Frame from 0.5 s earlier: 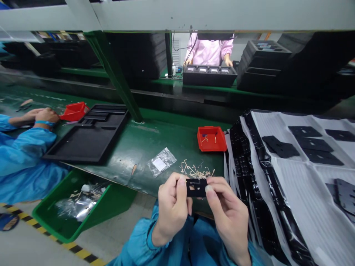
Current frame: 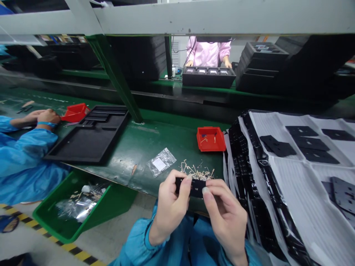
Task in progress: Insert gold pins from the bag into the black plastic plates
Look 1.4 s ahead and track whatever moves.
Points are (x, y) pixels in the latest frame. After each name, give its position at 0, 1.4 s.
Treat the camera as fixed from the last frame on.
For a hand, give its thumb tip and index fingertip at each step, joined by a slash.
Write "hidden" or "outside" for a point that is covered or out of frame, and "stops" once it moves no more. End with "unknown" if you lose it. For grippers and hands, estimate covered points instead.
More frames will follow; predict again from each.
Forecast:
black plastic plate: (192, 188) (196, 198)

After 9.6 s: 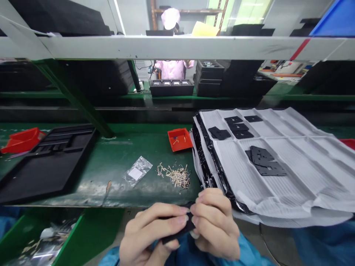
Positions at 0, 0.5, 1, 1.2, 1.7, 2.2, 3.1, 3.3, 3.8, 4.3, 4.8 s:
black plastic plate: (182, 225) (178, 196) (157, 160) (156, 121) hidden hidden hidden hidden hidden hidden hidden
black plastic plate: (217, 133) (217, 133) (217, 133) (217, 133) (217, 133) (219, 134) (155, 149) (149, 171) (149, 183) (151, 177) (149, 184)
right hand: (195, 231)/(193, 230) (188, 193)/(186, 195) (177, 178)/(175, 167) (166, 186)/(162, 180) (171, 188)/(168, 191) unknown

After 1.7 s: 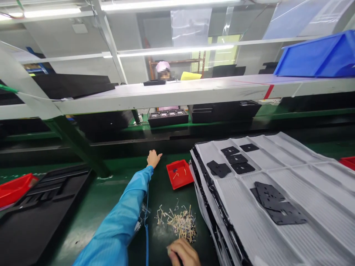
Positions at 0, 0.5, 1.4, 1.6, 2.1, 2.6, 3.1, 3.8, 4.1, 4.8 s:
black plastic plate: (217, 168) (219, 170) (153, 197) (147, 224) (146, 242) (149, 233) (148, 243) (159, 235) (161, 237) (161, 233)
gold pin: hidden hidden hidden hidden hidden (153, 217) (160, 213) hidden hidden hidden
left hand: (160, 154)/(157, 153) (219, 168)/(217, 160) (151, 195)/(152, 189) (141, 221)/(143, 217) (141, 235)/(145, 234) (143, 227)/(149, 224) (143, 229)/(147, 232) (159, 227)/(163, 223) (157, 231)/(161, 229) (149, 241)/(154, 244)

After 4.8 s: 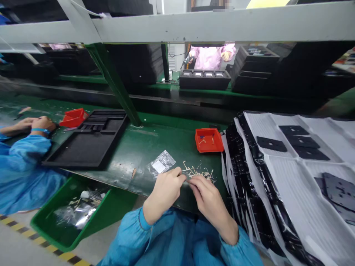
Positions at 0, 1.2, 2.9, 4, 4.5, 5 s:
black plastic plate: (187, 178) (189, 182) (177, 173) (194, 179) (196, 181) (200, 183)
left hand: (178, 180)/(181, 183) (177, 183)/(183, 183) (172, 181)/(174, 183) (197, 181)/(193, 172) (198, 184)/(198, 174) (194, 177)/(198, 175)
right hand: (193, 185)/(189, 185) (192, 190)/(188, 192) (188, 172)/(184, 184) (204, 175)/(201, 180) (207, 178)/(204, 181) (207, 182)/(204, 182)

